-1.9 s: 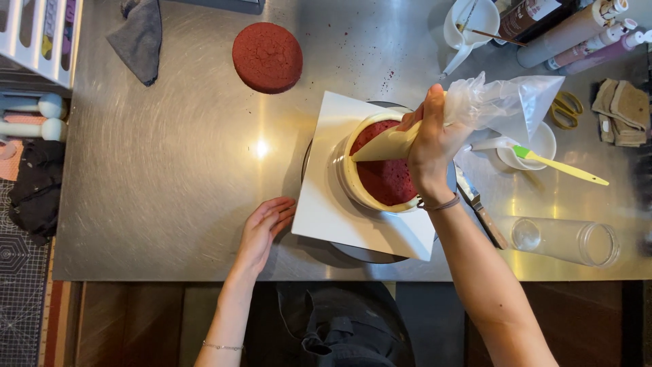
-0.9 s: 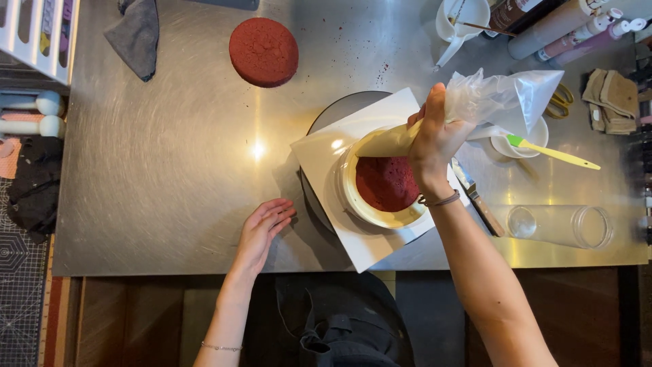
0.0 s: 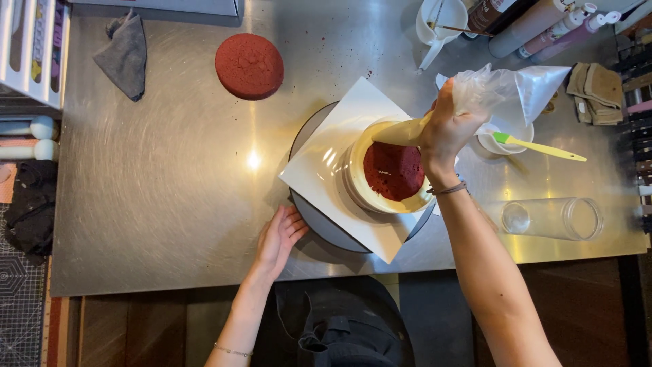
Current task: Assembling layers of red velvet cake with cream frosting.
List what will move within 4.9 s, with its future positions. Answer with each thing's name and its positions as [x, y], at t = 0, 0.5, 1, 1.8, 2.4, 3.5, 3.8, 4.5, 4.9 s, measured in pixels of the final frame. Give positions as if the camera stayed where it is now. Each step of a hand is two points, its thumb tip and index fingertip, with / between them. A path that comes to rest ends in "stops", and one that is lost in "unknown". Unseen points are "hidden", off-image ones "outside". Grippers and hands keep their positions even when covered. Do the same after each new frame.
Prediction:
piping bag of cream frosting: [464, 104] [470, 94] [429, 53] [426, 84] [425, 73] [455, 99] [438, 114] [398, 63] [419, 82]
frosted layered red velvet cake: [390, 168] [384, 157] [382, 161] [382, 161] [382, 161] [365, 141] [363, 139] stops
white square cake board: [375, 170] [365, 172] [361, 171] [361, 171] [361, 171] [350, 160] [350, 159] stops
left hand: [282, 207]/[302, 205] [268, 214]/[322, 219] [409, 91]/[400, 48] outside [285, 121]/[277, 107] [281, 168]/[273, 156] [280, 170]/[274, 158] [283, 175]/[274, 164] [283, 177]/[275, 166]
right hand: [449, 80]/[442, 99] [451, 72]/[445, 86] [411, 100]/[459, 3] [456, 53]/[393, 107] [400, 50]/[396, 87] [433, 74]/[428, 104] [410, 94]/[407, 127] [379, 50]/[376, 71] [402, 77]/[401, 89]

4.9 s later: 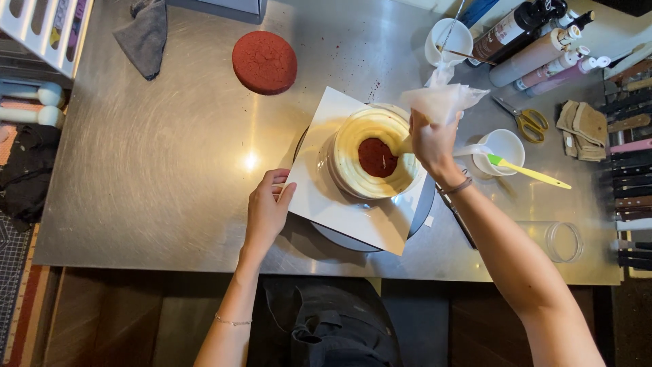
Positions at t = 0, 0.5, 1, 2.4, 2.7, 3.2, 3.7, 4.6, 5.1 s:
piping bag of cream frosting: [433, 110] [421, 122] [410, 131] [385, 111] [409, 100] [391, 108] [381, 103] [474, 73] [497, 140]
frosted layered red velvet cake: [374, 154] [374, 155] [367, 152] [368, 159] [369, 153] [368, 154] [367, 157] [372, 152] [371, 170]
white square cake board: [360, 170] [361, 171] [358, 169] [359, 171] [358, 170] [358, 168] [358, 168] [362, 172] [365, 184]
left hand: [293, 184]/[286, 172] [296, 188]/[289, 177] [297, 198]/[287, 185] [305, 205]/[291, 193] [304, 206]/[292, 195] [303, 205]/[292, 196] [304, 206]/[292, 196] [303, 209]/[292, 196] [295, 196]/[290, 203]
right hand: [417, 104]/[415, 114] [394, 100]/[391, 112] [385, 117]/[384, 144] [374, 111]/[372, 97] [399, 94]/[396, 101] [376, 106]/[372, 100] [385, 111]/[374, 109] [462, 65]/[452, 72] [496, 154]/[501, 155]

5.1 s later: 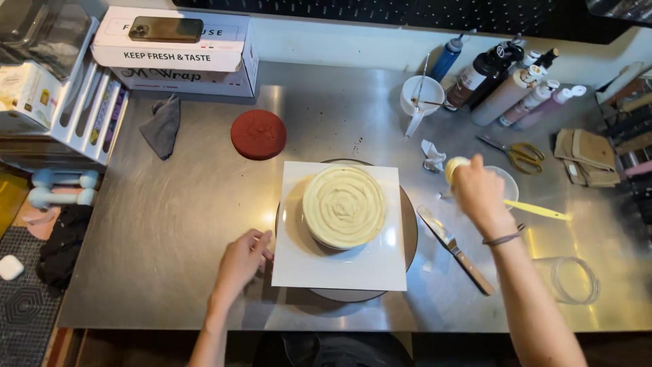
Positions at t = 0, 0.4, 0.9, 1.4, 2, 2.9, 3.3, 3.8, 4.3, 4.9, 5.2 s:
piping bag of cream frosting: [457, 169] [423, 250] [427, 235] stops
round red velvet cake layer: [258, 135] [259, 122] [250, 113] [382, 181] [533, 259] [593, 266] [552, 258] stops
clear plastic jar: [562, 279] [562, 279] [562, 279] [560, 294] outside outside outside [645, 259] [629, 257] [595, 246] [615, 251]
left hand: [269, 235]/[267, 242] [246, 129]/[230, 129] [246, 110]/[242, 98] unknown
right hand: [459, 182]/[464, 182] [407, 248]/[414, 237] [417, 242]/[431, 230] [514, 294]/[570, 301] outside outside [641, 277]/outside [616, 277]/[632, 229] [604, 276]/[617, 232] [593, 273]/[583, 242] [599, 273]/[584, 243]

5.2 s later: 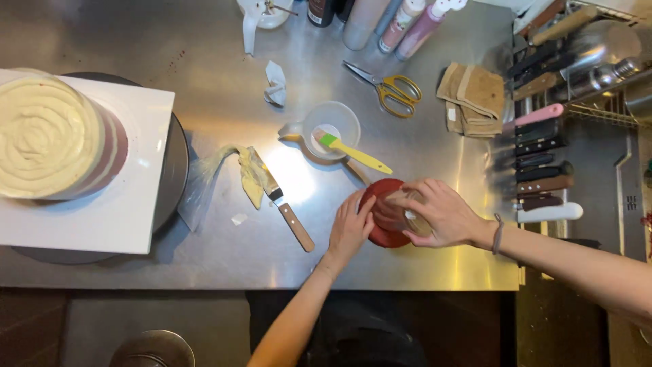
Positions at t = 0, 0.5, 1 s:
clear plastic jar: [405, 213] [459, 220] [450, 223]
left hand: [371, 215]/[372, 196] [388, 193]/[404, 191] [394, 194]/[417, 199]
right hand: [410, 236]/[395, 201] [504, 224]/[502, 196] [496, 207]/[487, 202]

